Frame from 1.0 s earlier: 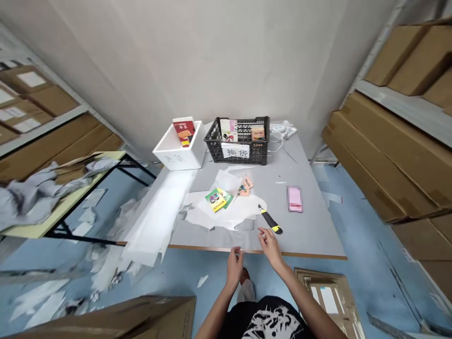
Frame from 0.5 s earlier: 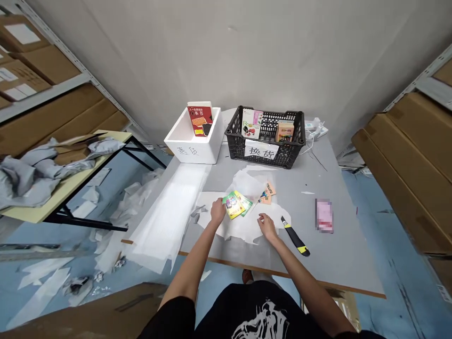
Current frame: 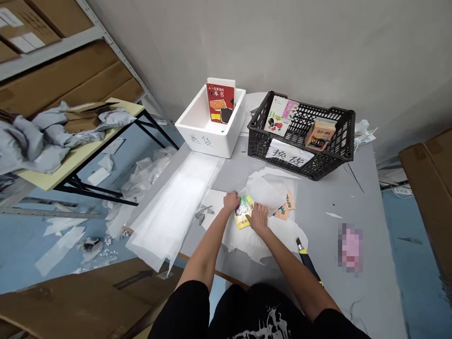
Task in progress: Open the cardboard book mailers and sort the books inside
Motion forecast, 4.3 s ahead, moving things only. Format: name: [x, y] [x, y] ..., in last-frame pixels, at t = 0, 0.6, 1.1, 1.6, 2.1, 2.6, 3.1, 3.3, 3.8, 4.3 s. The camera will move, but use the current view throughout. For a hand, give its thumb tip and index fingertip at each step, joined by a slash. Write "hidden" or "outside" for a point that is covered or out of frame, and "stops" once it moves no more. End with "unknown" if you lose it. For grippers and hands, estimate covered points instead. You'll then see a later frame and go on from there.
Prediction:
green and yellow booklets: [244, 212] [246, 217] [253, 220] stops
white foam sheet: [253, 235] [247, 207] [168, 216] [169, 216] [165, 207] [165, 207] [165, 207] [165, 207] hidden hidden
white foam sheet: [267, 191] [267, 191] [267, 191] [267, 191] [267, 191] [265, 189] [261, 181] [243, 163] [170, 212] [177, 219]
left hand: [239, 197]/[238, 195] [231, 191]/[233, 192] [162, 193]/[163, 194] [168, 200]/[169, 201] [178, 206]/[176, 196] [234, 187]/[233, 184] [240, 166]/[244, 162] [209, 149]/[214, 146] [150, 196]/[158, 195] [159, 205]/[168, 200]
right hand: [249, 213]/[254, 203] [254, 218]/[255, 216] [247, 215]/[251, 207] [191, 204]/[190, 198] [190, 207]/[188, 202] [275, 198]/[283, 193] [282, 173]/[284, 173] [269, 156]/[272, 154] [187, 217]/[182, 215] [184, 227]/[184, 222]

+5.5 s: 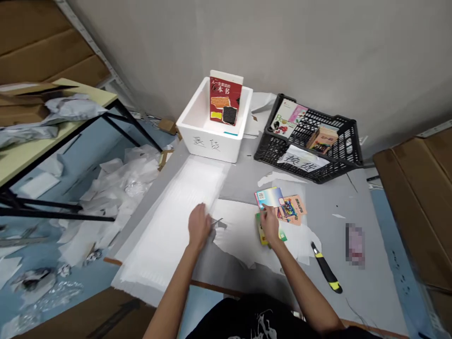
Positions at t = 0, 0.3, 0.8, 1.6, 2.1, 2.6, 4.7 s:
peach book with blue picture: [290, 209] [290, 206] [287, 207] [287, 208] [288, 210] [249, 186] [248, 190]
peach book with orange picture: [299, 205] [299, 205] [299, 205] [296, 206] [298, 208] [259, 187] [255, 192]
pink and yellow booklet with blue back: [269, 198] [272, 195] [271, 192] [259, 190] stops
white foam sheet: [293, 193] [293, 193] [293, 193] [293, 193] [293, 193] [293, 193] [184, 228]
left hand: [209, 214]/[207, 204] [275, 207]/[277, 200] [270, 200]/[272, 194] [280, 202]/[275, 198] [285, 203]/[282, 198] [248, 189]/[242, 185] [167, 219]/[167, 221]
right hand: [263, 212]/[261, 205] [296, 215]/[300, 209] [294, 208]/[300, 203] [295, 208]/[300, 207] [297, 209]/[300, 207] [299, 217]/[304, 216] unknown

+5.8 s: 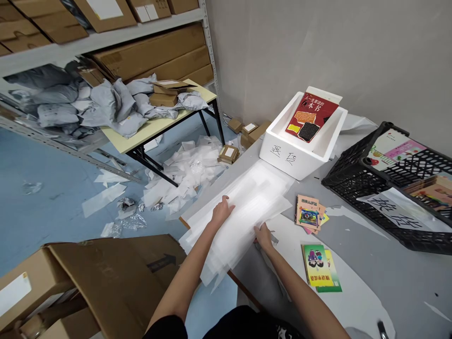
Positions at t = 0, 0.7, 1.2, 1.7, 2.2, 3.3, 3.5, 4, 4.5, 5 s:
peach book with blue picture: [308, 213] [308, 213] [308, 213] [308, 213] [308, 213] [308, 213] [306, 209] [321, 214] [407, 269] outside
white foam sheet: [239, 218] [195, 191] [226, 211] [232, 224] [235, 213] stops
left hand: [233, 206]/[229, 201] [185, 177]/[187, 172] [224, 185]/[223, 188] [232, 197]/[228, 191] [238, 207]/[237, 195] [246, 216]/[241, 203] [284, 212]/[281, 205] [318, 209]/[315, 208] [399, 252]/[388, 247] outside
right hand: [256, 227]/[256, 224] [247, 224]/[246, 226] [248, 228]/[251, 226] [248, 231]/[246, 230] [251, 228]/[250, 218] [284, 221]/[284, 211] [317, 230]/[318, 222] [329, 231]/[326, 226] [439, 280]/[420, 273] outside

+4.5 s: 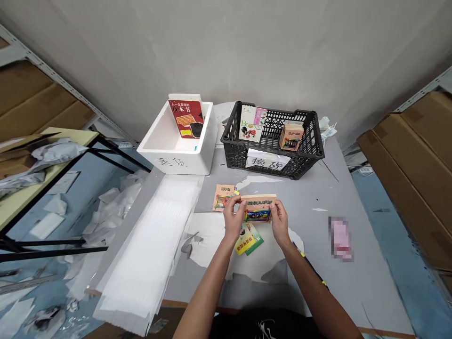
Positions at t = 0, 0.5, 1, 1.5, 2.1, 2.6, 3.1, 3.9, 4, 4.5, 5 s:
peach book with blue picture: [258, 208] [280, 222] [282, 218] [268, 205] [269, 200] [276, 209] [310, 226] [293, 206] [296, 207] [305, 206] [308, 208]
left hand: [244, 201]/[244, 200] [272, 207]/[275, 208] [268, 209]/[266, 206] [257, 196]/[260, 204] [255, 191]/[259, 200] [264, 198]/[266, 207] [297, 238]/[303, 238] [280, 213]/[281, 224] [284, 216]/[283, 230] [293, 216]/[291, 230] [286, 210]/[292, 226]
right hand: [271, 204]/[268, 205] [290, 208]/[286, 208] [294, 205]/[289, 206] [282, 207]/[279, 219] [284, 211]/[282, 217] [284, 203]/[280, 207] [319, 206]/[310, 212] [303, 209]/[295, 211] [305, 211]/[298, 215] [311, 210]/[306, 214] [314, 212]/[309, 218]

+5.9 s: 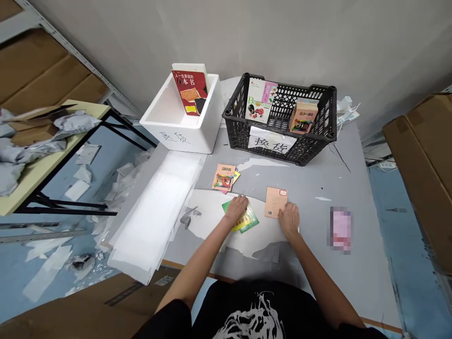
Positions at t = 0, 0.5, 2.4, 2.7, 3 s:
peach book with orange picture: [224, 177] [223, 178] [275, 203] [279, 201] [274, 190]
left hand: [244, 208]/[249, 203] [226, 185]/[215, 179] [259, 194]/[258, 205] [265, 207]/[261, 218] [262, 204]/[261, 204]
right hand: [282, 210]/[283, 207] [266, 208]/[263, 206] [292, 184]/[287, 193] [295, 179]/[289, 187] [270, 193]/[266, 192]

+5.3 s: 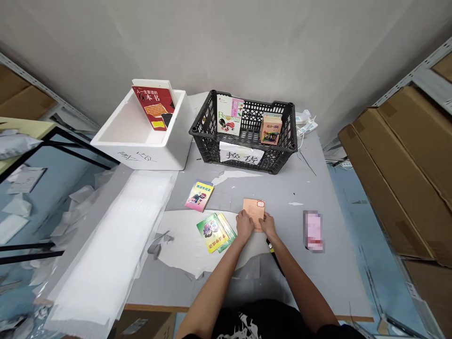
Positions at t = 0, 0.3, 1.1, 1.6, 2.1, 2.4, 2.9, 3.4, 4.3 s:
peach book with blue picture: [254, 215] [257, 209] [248, 208] [278, 118] [268, 130] [267, 134] [269, 129] [266, 135] [266, 135]
peach book with orange picture: [254, 212] [257, 207] [248, 204] [283, 103] [271, 120] [270, 124] hidden hidden hidden
left hand: [249, 220]/[248, 213] [252, 213]/[254, 210] [239, 208]/[242, 205] [267, 107]/[269, 101] [260, 121]/[265, 119] [262, 126]/[265, 125] [254, 120]/[258, 118] [200, 236]/[197, 234] [186, 220]/[190, 225]
right hand: [261, 219]/[258, 214] [255, 214]/[256, 205] [256, 209]/[253, 207] [293, 116]/[292, 114] [281, 123]/[278, 120] [277, 122]/[274, 125] [275, 121]/[270, 124] [229, 229]/[226, 226] [215, 232]/[217, 229]

